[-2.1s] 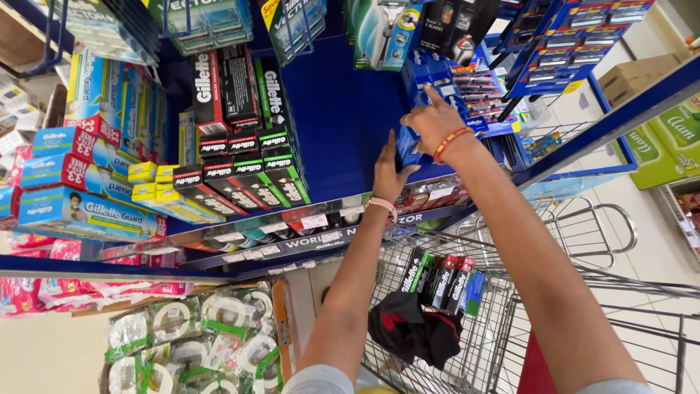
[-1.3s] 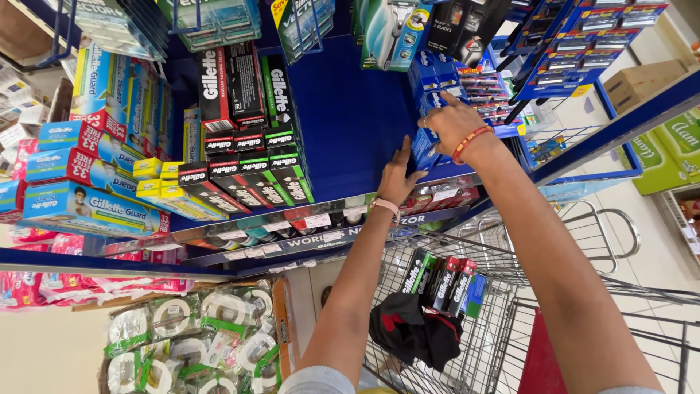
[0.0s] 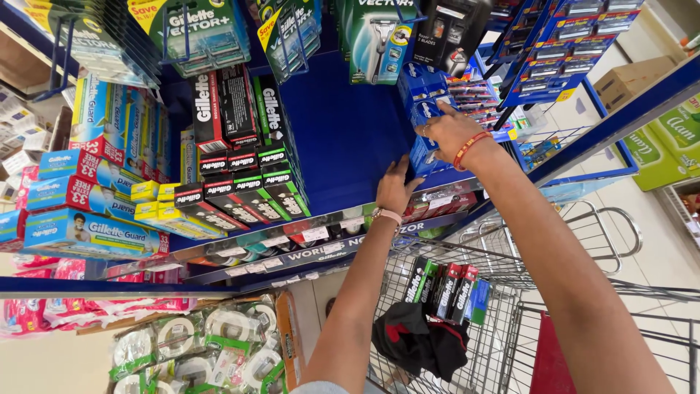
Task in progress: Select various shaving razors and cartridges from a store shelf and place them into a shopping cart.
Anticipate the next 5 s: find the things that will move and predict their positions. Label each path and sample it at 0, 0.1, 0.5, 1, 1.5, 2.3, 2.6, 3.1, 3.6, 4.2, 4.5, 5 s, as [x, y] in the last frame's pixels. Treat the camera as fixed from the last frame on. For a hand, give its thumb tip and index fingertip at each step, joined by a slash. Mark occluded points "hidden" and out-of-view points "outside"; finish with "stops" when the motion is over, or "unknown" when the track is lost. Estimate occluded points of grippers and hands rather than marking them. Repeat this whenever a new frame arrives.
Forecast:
bunch of small blue Gillette boxes: [432, 151] [433, 152] [433, 152] [442, 149] [438, 150] [443, 145] [439, 147] [442, 150] [445, 149] [441, 153] [451, 142] [445, 151]
left hand: [424, 179]/[407, 153] [425, 180]/[407, 154] [426, 179]/[408, 155] [434, 185]/[403, 141] [427, 182]/[407, 142] [429, 179]/[419, 135] [426, 177]/[418, 136] [401, 100]/[409, 91] [405, 90]/[410, 80] [399, 100]/[410, 95] [404, 130]/[414, 122] [429, 195]/[415, 178]
right hand: [439, 159]/[417, 131] [440, 156]/[417, 131] [441, 156]/[419, 130] [448, 147]/[432, 102] [419, 163]/[416, 123] [420, 154]/[424, 130] [421, 156]/[426, 130] [424, 154]/[428, 131] [427, 151]/[431, 129] [427, 154]/[432, 130] [426, 159]/[439, 120] [466, 222]/[471, 216]

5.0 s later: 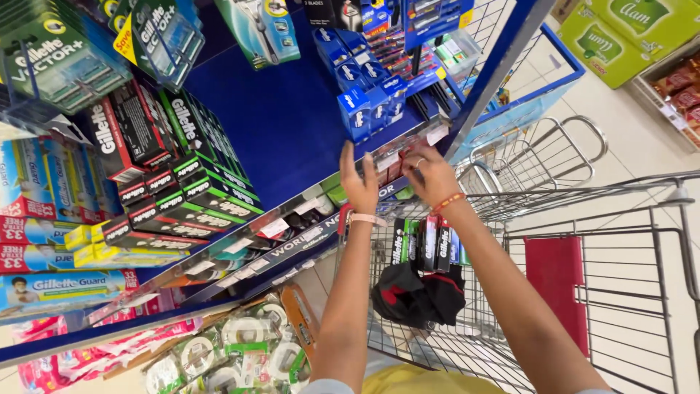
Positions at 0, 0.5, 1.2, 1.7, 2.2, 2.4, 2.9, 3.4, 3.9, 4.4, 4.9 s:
white price label: [387, 161] [387, 161] [387, 161] [386, 158] [385, 133] [398, 153] [401, 152] [403, 153] [404, 155] [402, 155] [399, 150]
left hand: [361, 155]/[346, 142] [376, 170]/[366, 152] [378, 174]/[368, 152] [378, 171]/[373, 150] [374, 158]/[370, 152] [367, 154]/[362, 139] [379, 158]/[374, 142] [380, 163]/[376, 146] [386, 170]/[386, 146] [395, 179]/[391, 146] [395, 173]/[391, 145]
right hand: [405, 171]/[407, 163] [402, 156]/[404, 147] [396, 147]/[402, 151] [395, 143]/[400, 144] [392, 117]/[393, 122] [406, 140]/[408, 141] [409, 138]/[411, 144] [411, 138]/[413, 143] [412, 137]/[414, 145] [409, 136]/[408, 144] [418, 124]/[406, 135]

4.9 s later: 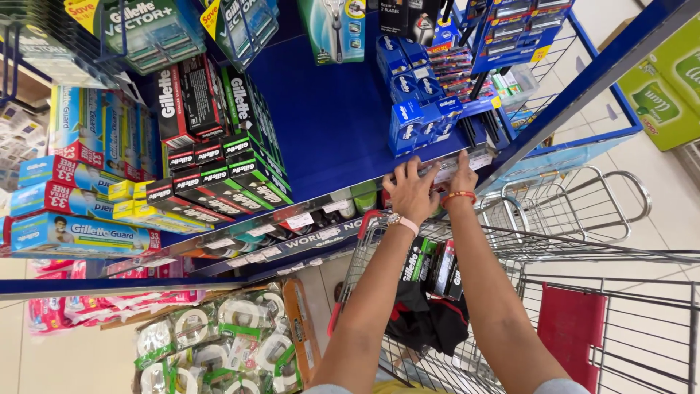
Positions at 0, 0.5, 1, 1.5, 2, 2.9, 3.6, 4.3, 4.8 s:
blue and green Gillette box: [478, 277] [478, 277] [478, 277] [478, 277] [475, 271] [497, 296] [453, 279] [448, 290] [462, 292]
white price label: [443, 172] [448, 173] [451, 186] stops
left hand: [433, 194]/[437, 166] [437, 194]/[441, 165] [451, 238]/[447, 207] [453, 312]/[452, 292] [477, 303]/[477, 283] [507, 292]/[486, 283] [422, 247]/[421, 256] [405, 257]/[415, 250] [422, 252]/[447, 242]
right hand: [466, 150]/[450, 159] [455, 165]/[451, 170] [453, 217]/[449, 209] [485, 307]/[484, 303] [471, 294]/[481, 290] [500, 312]/[509, 301] [454, 315]/[475, 285] [455, 331]/[476, 294] [500, 320]/[483, 290]

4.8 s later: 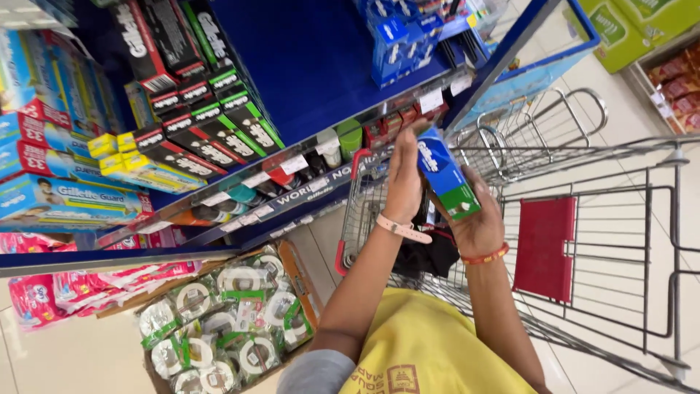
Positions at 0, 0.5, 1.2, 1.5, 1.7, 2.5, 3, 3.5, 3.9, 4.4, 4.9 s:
blue and green Gillette box: [446, 175] [490, 158] [481, 170] [484, 184] [482, 187] [470, 187] [486, 172] [457, 173] [453, 181] stops
left hand: [407, 137]/[428, 129] [485, 183]/[466, 144] [481, 209]/[474, 172] [484, 227]/[485, 179] [487, 229]/[482, 182] [480, 224]/[466, 179] [477, 226]/[465, 192] [431, 174]/[463, 166] [419, 162]/[472, 157] stops
right hand: [483, 186]/[465, 169] [513, 165]/[489, 155] [502, 176]/[477, 172] [513, 180]/[473, 180] [514, 183]/[473, 184] [501, 182]/[462, 183] [486, 208]/[495, 151] [434, 224]/[467, 187] [435, 227]/[482, 223] [435, 225]/[477, 221] [431, 224]/[471, 219]

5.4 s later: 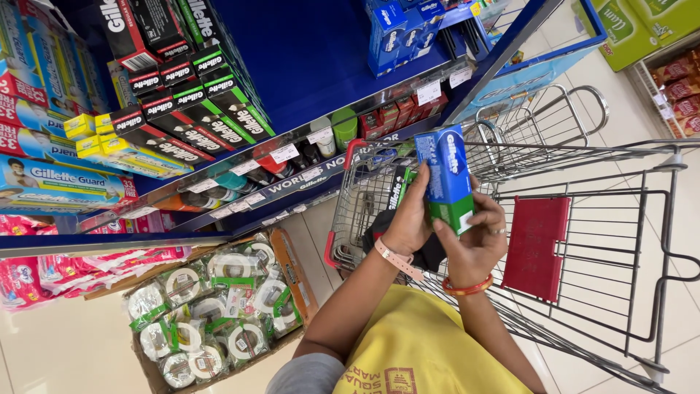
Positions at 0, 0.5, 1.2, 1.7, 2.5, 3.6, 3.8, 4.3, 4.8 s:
blue and green Gillette box: [446, 178] [437, 178] [383, 110] [344, 50] [332, 38] [337, 38] [337, 39] [335, 52] [324, 35]
left hand: [417, 162]/[459, 168] [434, 182]/[446, 168] [388, 135]/[372, 98] [359, 68]/[334, 47] [347, 59]/[317, 36] [330, 74]/[328, 50] [330, 66]/[327, 49] [327, 57]/[308, 37] [342, 59]/[305, 33]
right hand: [437, 222]/[469, 220] [469, 203]/[463, 201] [382, 129]/[386, 81] [357, 59]/[342, 22] [360, 40]/outside [351, 76]/[348, 74] [355, 70]/[348, 71] [314, 33]/[322, 14] [316, 27]/outside

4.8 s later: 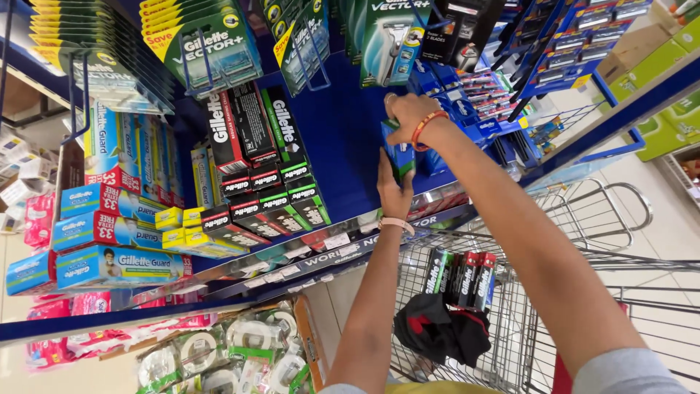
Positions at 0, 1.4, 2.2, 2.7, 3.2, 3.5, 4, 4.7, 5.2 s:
blue and green Gillette box: [398, 148] [403, 135] [407, 129] stops
blue and green Gillette box: [490, 288] [490, 288] [490, 288] [490, 288] [491, 280] [492, 279] [534, 287] [476, 224] [409, 163]
left hand: [413, 169]/[381, 147] [405, 172]/[393, 144] [413, 172]/[396, 152] [502, 305]/[507, 287] [517, 307]/[499, 288] [519, 305]/[494, 288] [529, 307]/[504, 286] [453, 248]/[433, 209] [419, 197]/[374, 154]
right hand: [392, 142]/[396, 116] [413, 136]/[396, 113] [463, 160]/[476, 132] [516, 290]/[522, 285] [486, 294]/[495, 283] [486, 293]/[497, 279] [528, 310]/[530, 301] [511, 239]/[518, 201] [426, 173]/[407, 148]

